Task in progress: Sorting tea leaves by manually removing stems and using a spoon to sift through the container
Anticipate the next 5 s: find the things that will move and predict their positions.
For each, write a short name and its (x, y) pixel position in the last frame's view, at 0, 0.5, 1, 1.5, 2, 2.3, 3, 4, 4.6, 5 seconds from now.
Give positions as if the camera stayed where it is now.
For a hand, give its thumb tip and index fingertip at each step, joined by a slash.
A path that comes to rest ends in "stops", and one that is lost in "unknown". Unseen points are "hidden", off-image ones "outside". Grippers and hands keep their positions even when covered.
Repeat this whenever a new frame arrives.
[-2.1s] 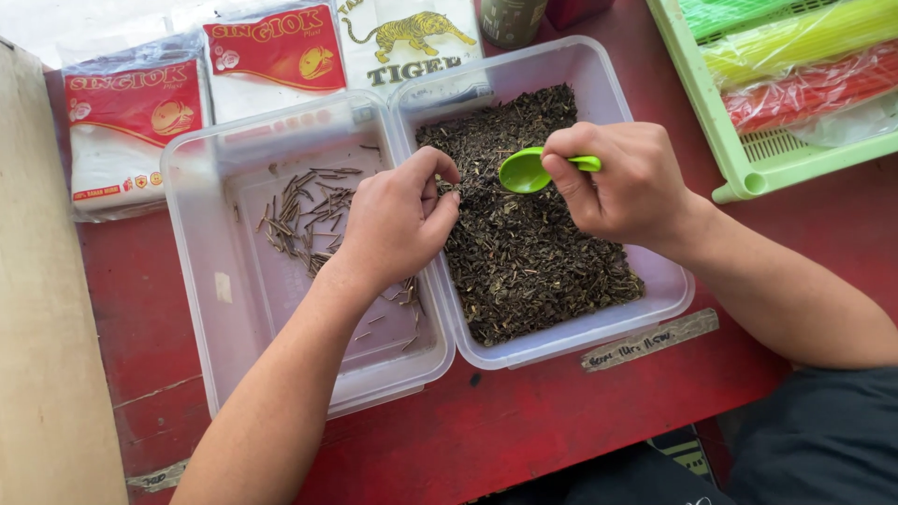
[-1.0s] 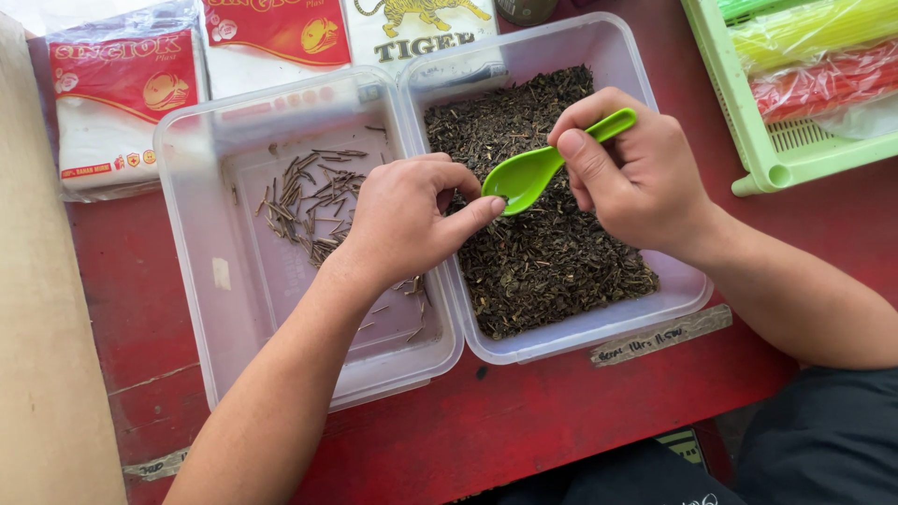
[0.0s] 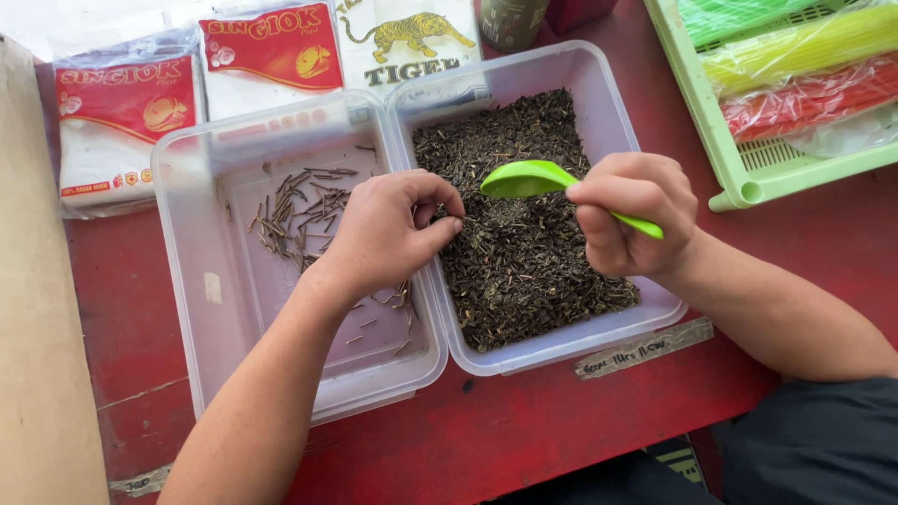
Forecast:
thin brown tea stem: (464, 220) (468, 217) (464, 216) (420, 172) hidden hidden hidden hidden hidden hidden
left hand: (455, 225)/(457, 218) (454, 222)/(459, 215) (451, 222)/(455, 213) (412, 177)/(410, 178) (358, 241)/(342, 257) (409, 212)/(378, 213) (414, 183)/(392, 140) (398, 145)/(388, 143) (397, 130)/(384, 127) (413, 166)/(390, 131)
right hand: (580, 208)/(568, 188) (581, 202)/(569, 183) (565, 199)/(556, 187) (576, 190)/(565, 174) (573, 190)/(564, 175) (568, 185)/(559, 176) (560, 151)/(552, 153) (556, 169)/(545, 168) (555, 172)/(545, 171) (571, 159)/(558, 157)

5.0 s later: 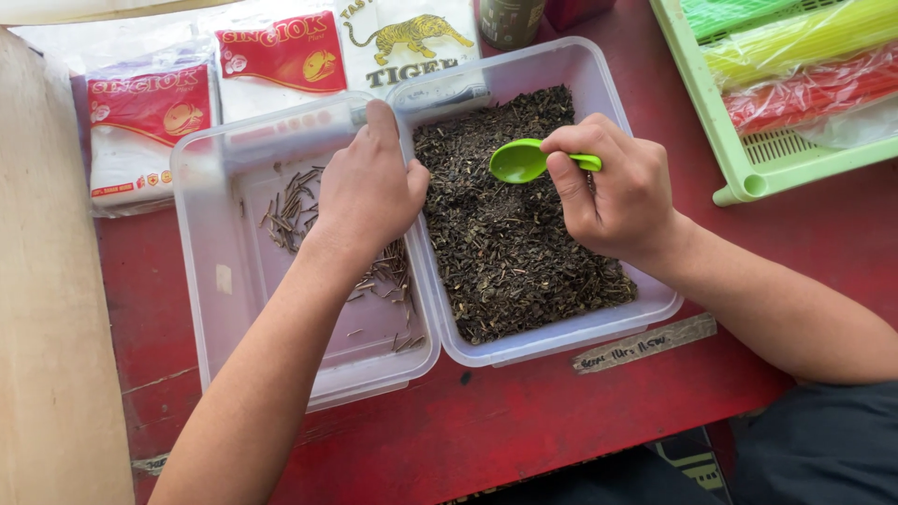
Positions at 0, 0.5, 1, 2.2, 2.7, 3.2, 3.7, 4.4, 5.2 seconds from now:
green plastic spoon: (529, 160) (520, 167) (516, 175) (525, 158) (524, 167) (531, 159) (568, 135) (586, 137) (567, 126)
left hand: (410, 162)/(387, 129) (429, 177)/(410, 165) (459, 196)/(438, 191) (461, 200)/(438, 196) (462, 201)/(439, 195) (462, 202)/(438, 195) (460, 196)/(434, 197) (459, 193)/(433, 196) (449, 193)/(433, 194)
right hand: (554, 151)/(543, 149) (540, 154)/(531, 156) (534, 170)/(525, 166) (545, 158)/(533, 155) (538, 158)/(537, 161) (549, 154)/(542, 156) (572, 114)/(583, 120) (575, 142)/(601, 146) (560, 122)/(584, 126)

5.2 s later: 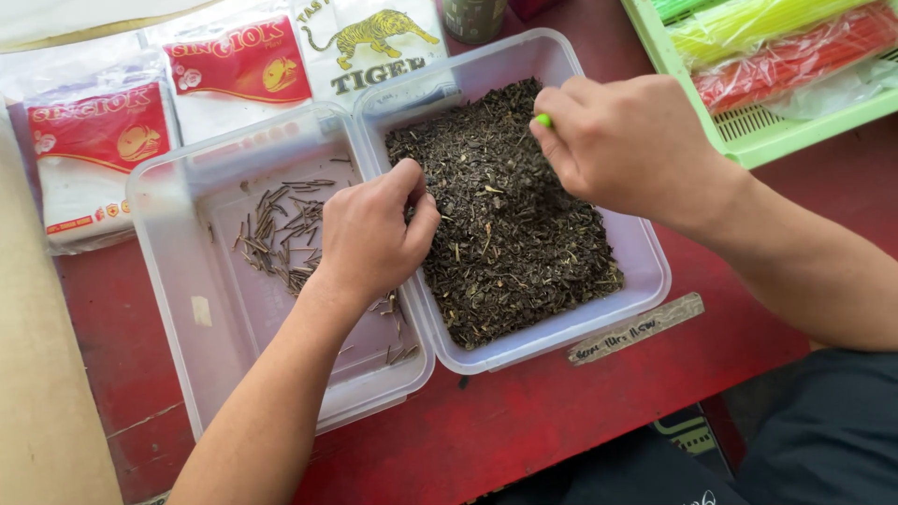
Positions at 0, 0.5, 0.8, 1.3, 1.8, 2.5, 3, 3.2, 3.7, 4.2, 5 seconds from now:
green plastic spoon: (543, 122) (539, 201) (515, 165) (560, 154) (532, 149) (525, 181) (497, 191) (498, 190) (498, 179) (491, 172) (509, 150)
left hand: (429, 199)/(412, 202) (431, 194)/(413, 197) (426, 186)/(407, 194) (430, 190)/(410, 196) (426, 183)/(409, 191) (427, 188)/(410, 196) (448, 223)/(410, 205) (451, 225)/(411, 203) (465, 205)/(411, 213) (439, 207)/(426, 222) (312, 256)/(331, 245)
right hand: (535, 118)/(560, 121) (516, 153)/(548, 174) (501, 119)/(518, 130) (557, 143)/(586, 147) (524, 138)/(521, 141) (555, 163)/(544, 160) (517, 161)/(515, 165) (517, 148)/(511, 162) (525, 142)/(516, 155) (522, 139)/(513, 147) (552, 119)/(536, 129)

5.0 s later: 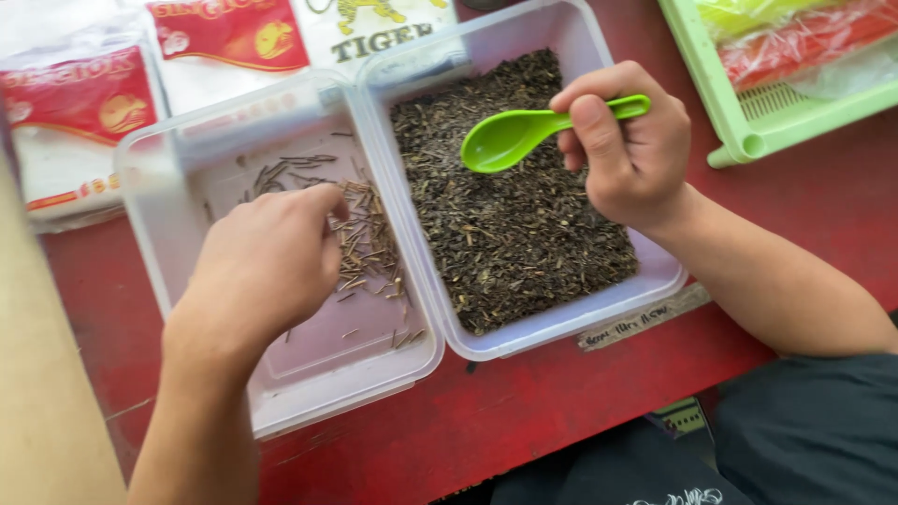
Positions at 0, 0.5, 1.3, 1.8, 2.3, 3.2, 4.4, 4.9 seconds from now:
green plastic spoon: (533, 129) (539, 137) (520, 192) (514, 197) (592, 184) (519, 235) (549, 246) (538, 196)
left hand: (319, 240)/(338, 228) (418, 200)/(412, 209) (431, 169)/(419, 185) (431, 171)/(423, 185) (430, 173)/(414, 188) (433, 176)/(420, 183) (433, 169)/(413, 185) (434, 170)/(411, 187)
right hand: (583, 96)/(563, 106) (593, 108)/(565, 106) (528, 192)/(529, 187) (517, 174)/(511, 183) (589, 142)/(612, 172) (507, 207)/(517, 229) (526, 233)/(556, 236) (539, 177)/(550, 177)

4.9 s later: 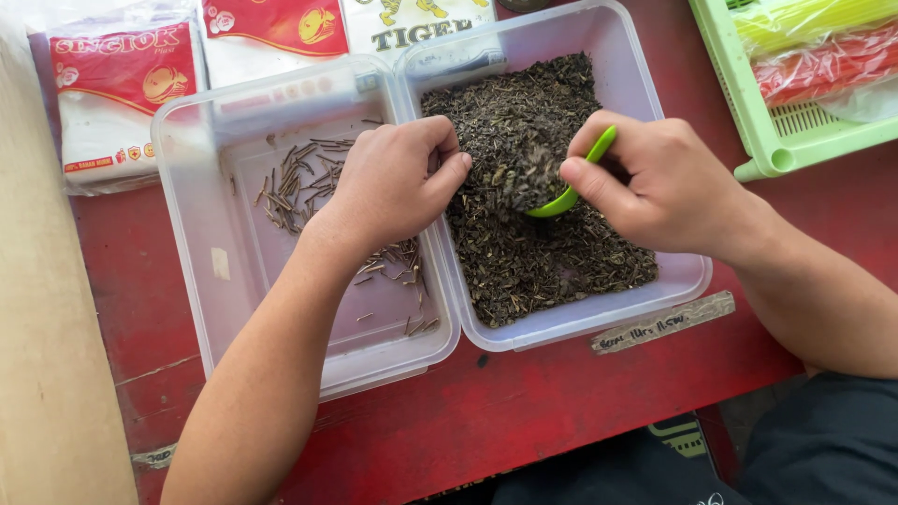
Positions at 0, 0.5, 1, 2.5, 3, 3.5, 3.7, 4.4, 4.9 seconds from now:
green plastic spoon: (565, 189) (567, 139) (586, 108) (570, 125) (561, 113) (605, 142) (618, 192) (578, 196) (586, 217)
right hand: (569, 169)/(579, 172) (583, 161)/(588, 140) (612, 126)/(601, 119) (582, 143)/(592, 137) (587, 150)/(586, 140) (651, 132)/(640, 126) (639, 153)/(631, 158) (604, 156)/(597, 165) (604, 179)/(598, 189)

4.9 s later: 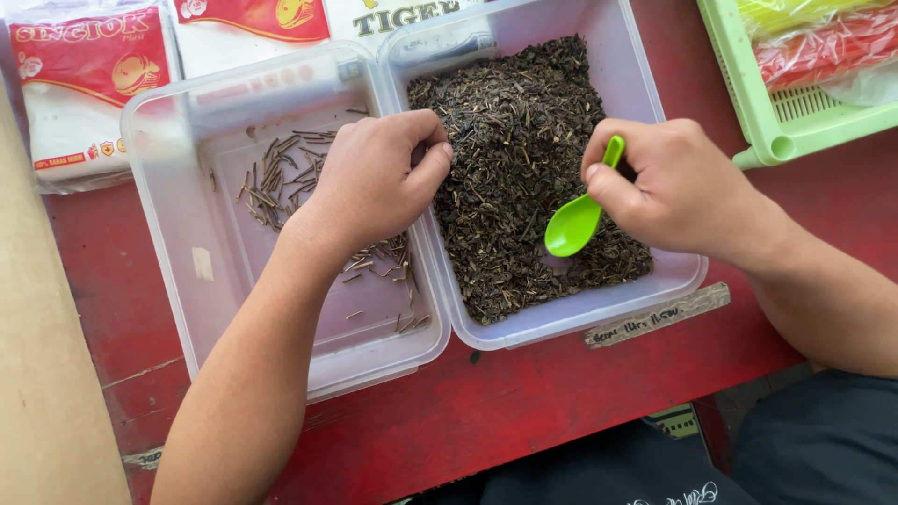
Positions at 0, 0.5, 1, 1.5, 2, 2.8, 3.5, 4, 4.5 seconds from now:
green plastic spoon: (581, 212) (559, 192) (546, 153) (536, 150) (543, 135) (566, 103) (557, 120) (555, 121) (552, 127)
dark tea stem piece: hidden (524, 219) (485, 172) (469, 186) (462, 178) (449, 198) (439, 171) (437, 159) hidden
left hand: (443, 148)/(430, 165) (443, 150)/(430, 165) (473, 173)/(445, 190) (471, 198)/(448, 204) (448, 190)/(455, 193) (440, 208)/(446, 203) (446, 197)/(445, 194) (451, 176)/(443, 204) (445, 171)/(435, 198)
right hand: (599, 172)/(593, 182) (579, 150)/(567, 164) (583, 119)/(574, 125) (575, 125)/(568, 123) (580, 177)/(569, 156) (607, 148)/(590, 127) (602, 149)/(583, 133) stops

